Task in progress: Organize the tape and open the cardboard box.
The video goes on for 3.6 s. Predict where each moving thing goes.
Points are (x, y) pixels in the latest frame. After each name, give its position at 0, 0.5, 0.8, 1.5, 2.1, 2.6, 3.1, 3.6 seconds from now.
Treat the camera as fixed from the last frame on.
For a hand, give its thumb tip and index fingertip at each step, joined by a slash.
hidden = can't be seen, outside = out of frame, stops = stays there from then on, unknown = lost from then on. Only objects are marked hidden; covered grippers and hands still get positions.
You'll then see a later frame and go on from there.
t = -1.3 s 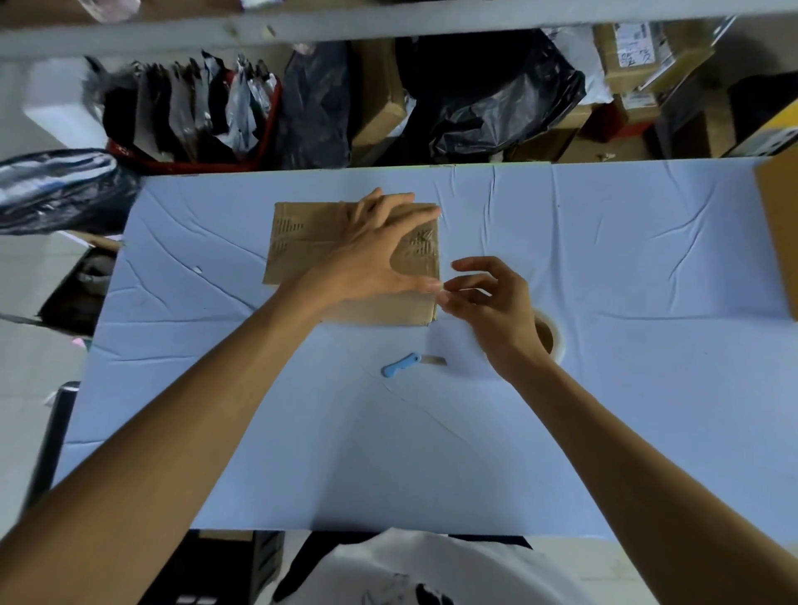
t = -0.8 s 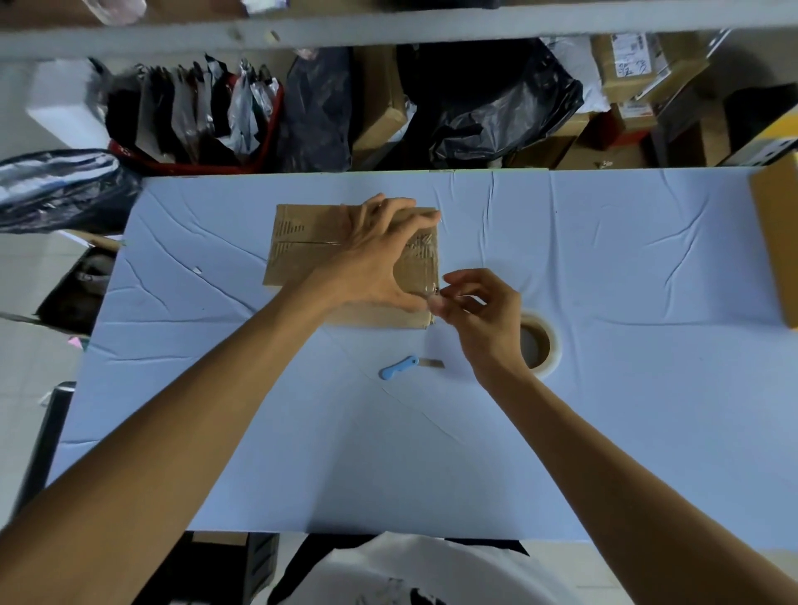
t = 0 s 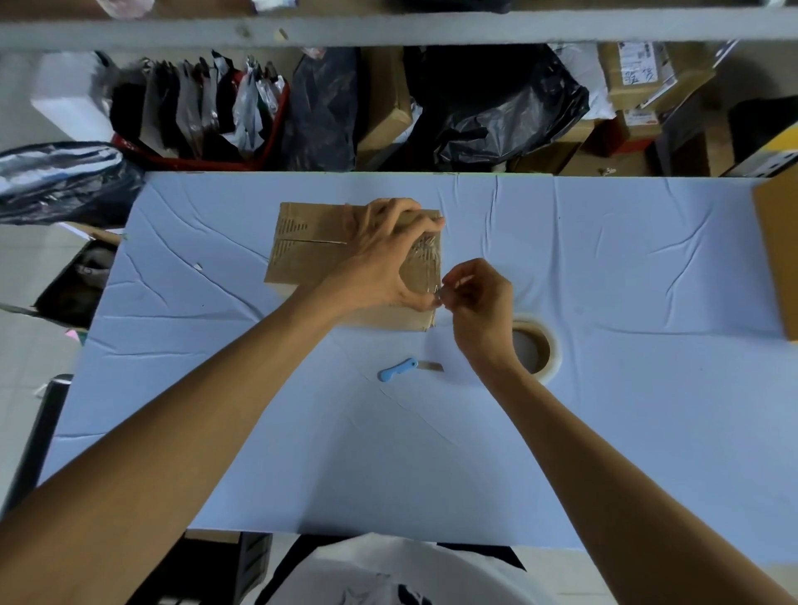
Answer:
brown cardboard box: (357, 264) (357, 264) (357, 264) (355, 268) (368, 277) (383, 236) (373, 246) (375, 254)
left hand: (439, 302)/(439, 222) (445, 304)/(437, 224) (449, 293)/(439, 221) (320, 254)/(292, 248) (327, 259)/(296, 233) (321, 280)/(287, 234) (297, 270)/(269, 234) (323, 285)/(294, 265)
right hand: (448, 296)/(446, 283) (451, 287)/(445, 287) (446, 291)/(431, 287) (439, 290)/(441, 309) (441, 240)/(459, 231) (469, 270)/(493, 240) (461, 278)/(476, 253) (430, 278)/(454, 267)

